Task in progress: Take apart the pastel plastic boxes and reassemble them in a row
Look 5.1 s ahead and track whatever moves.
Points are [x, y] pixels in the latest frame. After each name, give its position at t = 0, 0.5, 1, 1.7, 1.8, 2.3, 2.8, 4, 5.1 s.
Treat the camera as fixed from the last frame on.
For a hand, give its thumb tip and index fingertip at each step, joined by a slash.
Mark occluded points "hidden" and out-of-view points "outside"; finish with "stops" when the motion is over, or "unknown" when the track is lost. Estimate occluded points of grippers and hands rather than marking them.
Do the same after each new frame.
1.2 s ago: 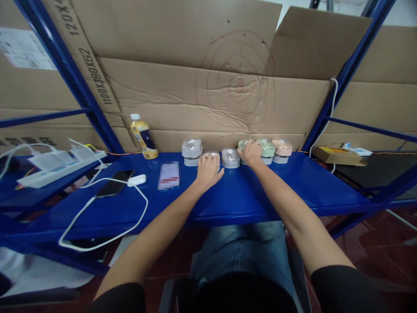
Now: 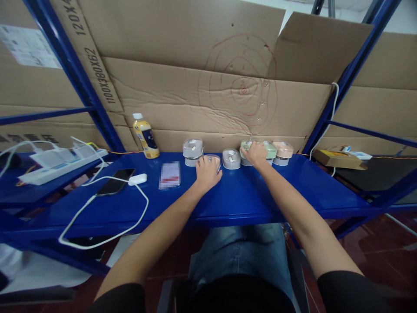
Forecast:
pink plastic box: [212, 162] [212, 161] [212, 163] [237, 178] [237, 180] [237, 164] [238, 176] stops
left hand: [220, 170]/[214, 162] [220, 171]/[214, 162] [218, 173]/[210, 162] [235, 192]/[234, 163] [235, 191]/[236, 168] [232, 172]/[235, 167] [240, 188]/[235, 161] [241, 189]/[234, 163] [236, 189]/[232, 165]
right hand: [241, 146]/[253, 145] [245, 156]/[250, 143] [246, 157]/[248, 144] [237, 184]/[234, 165] [244, 172]/[243, 161] [257, 157]/[258, 154] [246, 182]/[241, 162] [237, 189]/[229, 167] [240, 189]/[234, 166]

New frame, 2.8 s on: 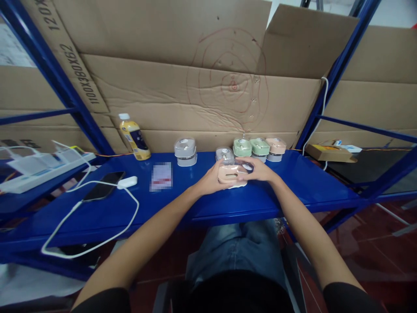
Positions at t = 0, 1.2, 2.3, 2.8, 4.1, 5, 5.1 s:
pink plastic box: [230, 175] [231, 174] [230, 174] [212, 182] [207, 155] stops
grey plastic box: [185, 147] [185, 147] [185, 147] [185, 147] [187, 140] [232, 175] [232, 175]
left hand: [233, 186]/[227, 160] [234, 188]/[227, 161] [230, 187]/[226, 164] [210, 196]/[208, 177] [195, 146]/[179, 134] [230, 185]/[232, 165] [230, 183]/[233, 175]
right hand: [239, 180]/[234, 160] [231, 188]/[221, 166] [234, 188]/[227, 164] [226, 180]/[227, 163] [227, 168]/[227, 166] [242, 163]/[240, 156] [245, 158]/[244, 154]

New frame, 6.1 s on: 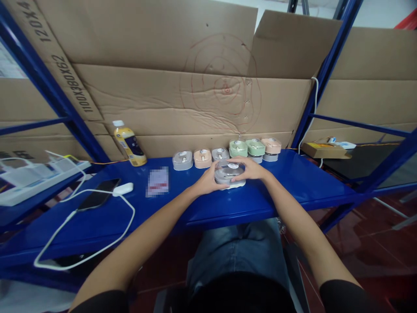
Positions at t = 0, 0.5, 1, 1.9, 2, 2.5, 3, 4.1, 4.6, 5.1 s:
grey plastic box: [227, 173] [230, 175] [229, 176] [221, 146] stops
grey plastic box: [182, 160] [182, 160] [182, 160] [182, 160] [182, 160] [183, 160] [183, 155] [227, 174] [227, 176] [223, 168]
left hand: [229, 186]/[222, 160] [230, 189]/[227, 160] [228, 188]/[229, 164] [228, 151]/[214, 143] [230, 150]/[215, 143] [196, 156]/[185, 148] [191, 159]/[175, 152] [227, 188]/[222, 161] [225, 184]/[227, 176] [223, 174]/[223, 167]
right hand: [231, 182]/[224, 162] [230, 185]/[221, 166] [230, 188]/[223, 166] [261, 140]/[253, 148] [260, 141]/[253, 148] [258, 142]/[251, 150] [256, 143]/[250, 151] [226, 185]/[224, 166] [234, 165]/[238, 154] [237, 160]/[239, 151]

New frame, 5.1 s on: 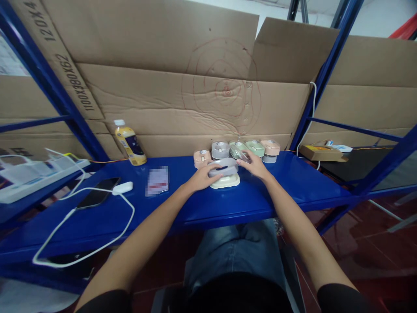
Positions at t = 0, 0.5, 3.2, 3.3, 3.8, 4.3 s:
grey plastic box: [223, 168] [229, 176] [180, 153] stops
pink plastic box: [270, 147] [270, 147] hidden [250, 149] [250, 149] [243, 151]
left hand: [223, 175]/[222, 167] [227, 189]/[223, 160] [171, 147]/[171, 152] [170, 147]/[170, 152] [178, 146]/[168, 144] [224, 172]/[217, 151]
right hand: [236, 161]/[239, 152] [228, 186]/[224, 165] unknown

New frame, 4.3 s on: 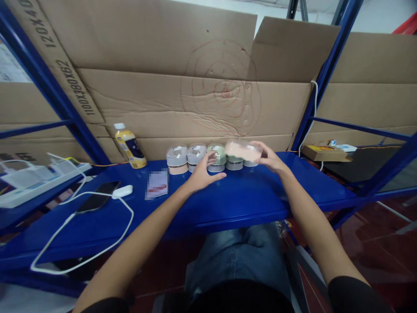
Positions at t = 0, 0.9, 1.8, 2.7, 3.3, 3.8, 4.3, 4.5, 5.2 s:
pink plastic box: [243, 152] [230, 182] [230, 178] [234, 183] [274, 157] [263, 155] stops
grey plastic box: [250, 163] [250, 163] [250, 163] [250, 163] [250, 163] [250, 163] [249, 164] [256, 174] [230, 185]
left hand: [224, 174]/[217, 153] [230, 190]/[231, 176] [231, 187]/[226, 169] [232, 196]/[227, 169] [228, 188]/[226, 173] [228, 187]/[226, 173] [228, 188]/[226, 174] [229, 188]/[227, 173] [232, 196]/[237, 186]
right hand: [253, 161]/[250, 143] [244, 164]/[241, 156] [240, 179]/[235, 162] unknown

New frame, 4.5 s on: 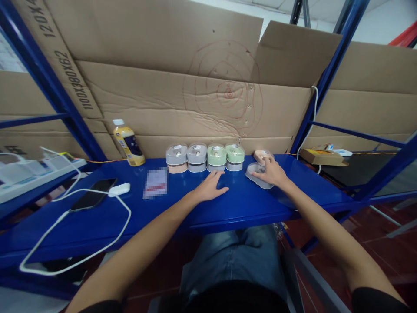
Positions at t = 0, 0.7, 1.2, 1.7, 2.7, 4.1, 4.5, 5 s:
grey plastic box: [259, 176] [236, 186] [231, 171] [237, 183] [234, 186] [251, 159] stops
green plastic box: [235, 153] [235, 153] [235, 153] [235, 153] [235, 153] [234, 152] [241, 172] [230, 185]
left hand: [228, 189]/[227, 173] [232, 197]/[237, 186] [226, 181]/[227, 173] [233, 199]/[227, 166] [231, 202]/[229, 170] [229, 190]/[230, 178] [229, 187]/[224, 163] [230, 199]/[230, 170]
right hand: [252, 173]/[261, 160] [247, 171]/[249, 154] [255, 163]/[255, 151] [239, 194]/[228, 173] [232, 199]/[225, 177] [230, 155]/[241, 149] [250, 180]/[245, 162] [233, 200]/[227, 173]

